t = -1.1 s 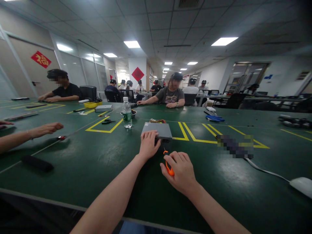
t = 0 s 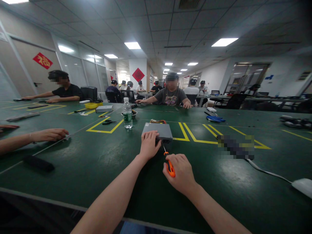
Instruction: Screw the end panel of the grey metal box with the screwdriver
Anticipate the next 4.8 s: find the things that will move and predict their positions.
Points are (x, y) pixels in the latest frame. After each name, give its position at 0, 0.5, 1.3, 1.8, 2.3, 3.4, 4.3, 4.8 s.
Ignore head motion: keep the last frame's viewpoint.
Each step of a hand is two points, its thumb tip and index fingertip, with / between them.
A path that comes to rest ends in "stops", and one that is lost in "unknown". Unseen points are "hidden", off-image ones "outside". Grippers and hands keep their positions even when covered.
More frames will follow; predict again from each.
orange and black screwdriver: (169, 161) (168, 162) (169, 159) (169, 160) (170, 159) (180, 157) (179, 161) (177, 160)
right hand: (166, 163)/(166, 161) (166, 165)/(164, 163) (166, 162)/(165, 156) (167, 162)/(166, 158) (169, 162)/(167, 159) (177, 158)/(176, 157) (178, 163)/(176, 162) (177, 163)/(175, 163)

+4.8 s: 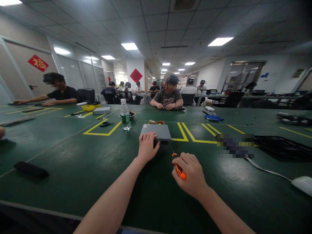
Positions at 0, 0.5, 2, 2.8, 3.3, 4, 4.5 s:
orange and black screwdriver: (177, 162) (177, 163) (177, 162) (170, 163) (169, 162) (167, 161) (165, 165)
right hand: (176, 166)/(175, 165) (174, 166)/(174, 166) (175, 164)/(175, 160) (169, 166)/(167, 164) (168, 164)/(166, 163) (166, 168)/(165, 166) (163, 171)/(163, 170)

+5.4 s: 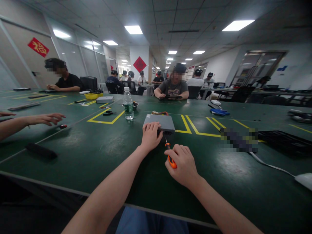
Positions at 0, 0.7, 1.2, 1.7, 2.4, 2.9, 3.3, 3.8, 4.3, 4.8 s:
orange and black screwdriver: (169, 152) (171, 151) (171, 152) (170, 152) (179, 152) stops
right hand: (168, 157)/(166, 154) (168, 153)/(168, 148) (169, 154)/(168, 151) (170, 155)/(167, 152) (178, 154)/(176, 151) stops

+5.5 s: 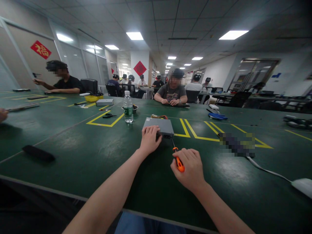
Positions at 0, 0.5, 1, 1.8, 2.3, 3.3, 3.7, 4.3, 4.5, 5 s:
orange and black screwdriver: (177, 156) (177, 156) (177, 157) (169, 156) (166, 157) (168, 155) (168, 156) (169, 156) (169, 156) (179, 155)
right hand: (175, 159)/(174, 157) (175, 159)/(174, 157) (174, 159)/(172, 155) (167, 158)/(165, 154) (163, 161)/(163, 158) (163, 158)/(165, 154) (164, 159)/(164, 155) (168, 159)/(167, 155) (166, 160)/(166, 158) (178, 156)/(177, 155)

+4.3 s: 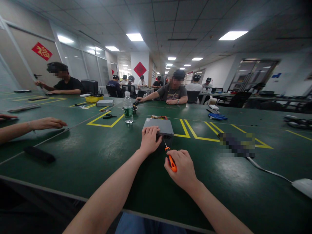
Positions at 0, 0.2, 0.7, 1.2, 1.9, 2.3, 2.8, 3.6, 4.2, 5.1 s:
orange and black screwdriver: (169, 156) (169, 157) (179, 156) (179, 155) (179, 155) (179, 154) (179, 154) (177, 157) stops
right hand: (168, 159)/(167, 156) (166, 160)/(165, 159) (177, 156)/(177, 155) (177, 156)/(177, 155) (177, 156)/(177, 154) (177, 155)/(178, 153) (177, 155)/(177, 153) (173, 158)/(174, 158) (174, 157)/(174, 154) (173, 159)/(173, 154)

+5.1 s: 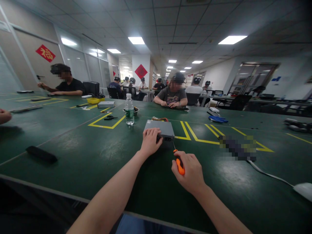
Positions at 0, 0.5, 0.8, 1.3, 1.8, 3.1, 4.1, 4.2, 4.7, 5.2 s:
orange and black screwdriver: (177, 159) (177, 159) (178, 159) (170, 158) (169, 157) (169, 158) (170, 158) (173, 156) stops
right hand: (174, 161)/(174, 156) (174, 161)/(173, 157) (175, 160)/(175, 159) (168, 161)/(167, 159) (167, 161)/(167, 155) (169, 163)/(166, 161) (168, 162)/(167, 159) (169, 160)/(169, 154) stops

